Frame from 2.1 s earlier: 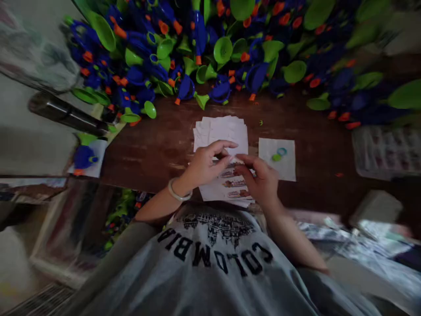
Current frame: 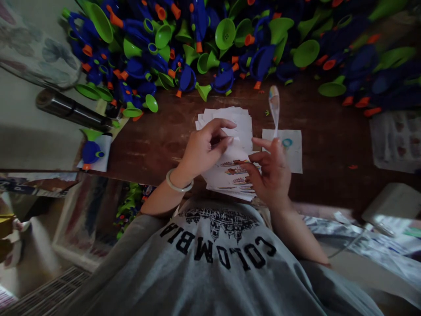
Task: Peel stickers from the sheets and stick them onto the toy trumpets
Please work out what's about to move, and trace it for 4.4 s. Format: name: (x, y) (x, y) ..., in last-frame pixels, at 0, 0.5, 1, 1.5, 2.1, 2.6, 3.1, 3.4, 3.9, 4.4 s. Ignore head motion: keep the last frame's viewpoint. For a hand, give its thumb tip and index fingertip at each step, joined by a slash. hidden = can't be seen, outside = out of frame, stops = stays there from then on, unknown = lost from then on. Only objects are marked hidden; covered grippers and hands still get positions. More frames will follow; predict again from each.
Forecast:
white sticker backing sheet: (225, 160) (227, 160) (211, 134) stops
blue and green toy trumpet: (141, 100) (141, 100) (141, 100) (157, 116) (199, 157) (216, 156) (201, 152) (204, 149) (200, 148) (201, 147)
oval printed sticker: (274, 105) (255, 152) (261, 137) (252, 121) (275, 86) (301, 97) (343, 115) (258, 96) (252, 94) (253, 93)
oval printed sticker: hidden hidden hidden (221, 153) (238, 102) (229, 121) (220, 141) (213, 155) (213, 154) (212, 151)
left hand: (231, 140)/(234, 129) (232, 140)/(238, 131) (218, 107)/(220, 93) unknown
right hand: (245, 163)/(274, 136) (248, 165)/(243, 160) (244, 168)/(279, 155) (233, 163)/(267, 137) (236, 141)/(274, 102) unknown

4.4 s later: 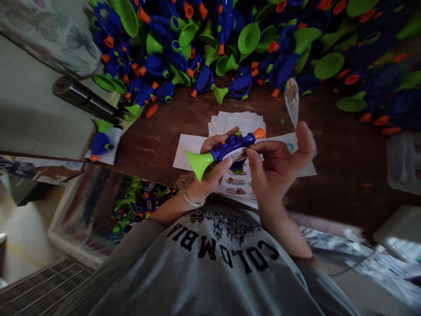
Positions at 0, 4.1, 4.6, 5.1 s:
blue and green toy trumpet: (228, 151) hidden hidden (159, 136)
oval printed sticker: (292, 101) hidden hidden (351, 125)
oval printed sticker: (235, 155) hidden hidden (160, 132)
right hand: (245, 153)/(299, 124) (290, 146)/(339, 131) stops

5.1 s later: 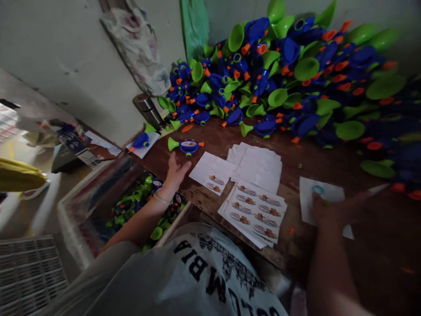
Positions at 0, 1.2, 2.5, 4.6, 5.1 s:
white sticker backing sheet: (212, 172) (213, 174) (259, 170) (262, 172) (255, 166)
oval printed sticker: (378, 189) (377, 188) (369, 186) hidden hidden
oval printed sticker: (216, 180) (216, 181) (271, 175) (269, 178) (263, 173)
oval printed sticker: (213, 187) (212, 188) (268, 182) (266, 185) (260, 182)
right hand: (308, 193)/(366, 195) (310, 192)/(360, 186) (310, 194)/(357, 189) (366, 229)/(403, 219) unknown

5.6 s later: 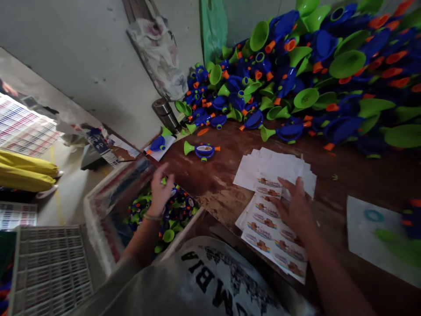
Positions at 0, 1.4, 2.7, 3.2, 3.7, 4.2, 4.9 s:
white sticker backing sheet: (263, 177) (290, 178) (286, 174) stops
blue and green toy trumpet: (203, 152) (203, 152) (228, 168) (248, 181) (199, 177) (152, 173) (284, 191)
oval printed sticker: hidden (349, 172) (361, 172) (344, 181) (322, 194) (295, 209) (290, 195)
oval printed sticker: (270, 183) hidden (292, 186) stops
oval printed sticker: (268, 191) hidden (289, 194) stops
right hand: (273, 195)/(283, 175) (289, 194)/(337, 178) (289, 198)/(347, 180) (311, 211)/(322, 213) unknown

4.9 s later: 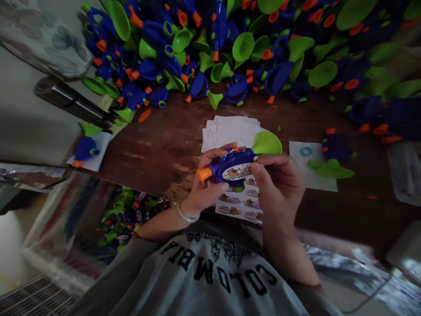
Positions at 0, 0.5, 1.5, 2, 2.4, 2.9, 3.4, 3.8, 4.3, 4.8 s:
white sticker backing sheet: (238, 140) (238, 140) (238, 140) (238, 140) (238, 140) (231, 151) (217, 166) (224, 162) (216, 171) (219, 167)
blue and green toy trumpet: (236, 164) (234, 163) (231, 160) (150, 149) (143, 147) stops
oval printed sticker: (237, 172) (235, 170) (231, 163) (148, 145) (144, 145) (139, 146) stops
oval printed sticker: (245, 152) (245, 152) (245, 152) (245, 152) (245, 152) (236, 153) (242, 159) (249, 167) (264, 183) (254, 152)
oval printed sticker: (244, 162) (244, 162) (244, 162) (244, 162) (244, 162) (234, 163) (225, 173) (227, 178) (230, 185) (233, 184)
left hand: (230, 185)/(225, 155) (232, 183)/(226, 155) (226, 174)/(218, 159) (152, 148)/(158, 149) unknown
right hand: (251, 164)/(257, 163) (249, 163)/(254, 162) (250, 156)/(269, 142) unknown

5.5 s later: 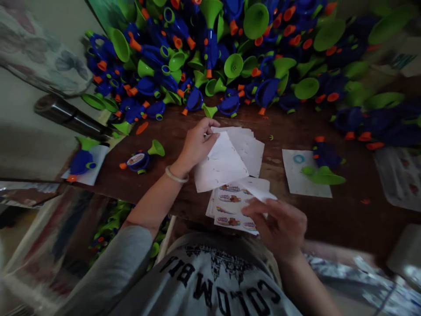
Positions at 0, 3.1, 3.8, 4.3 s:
white sticker backing sheet: (220, 164) (236, 151) stops
blue and green toy trumpet: (227, 105) hidden (248, 189) (230, 179)
oval printed sticker: (258, 192) hidden (320, 139) (286, 141)
oval printed sticker: hidden hidden (283, 139) (234, 187)

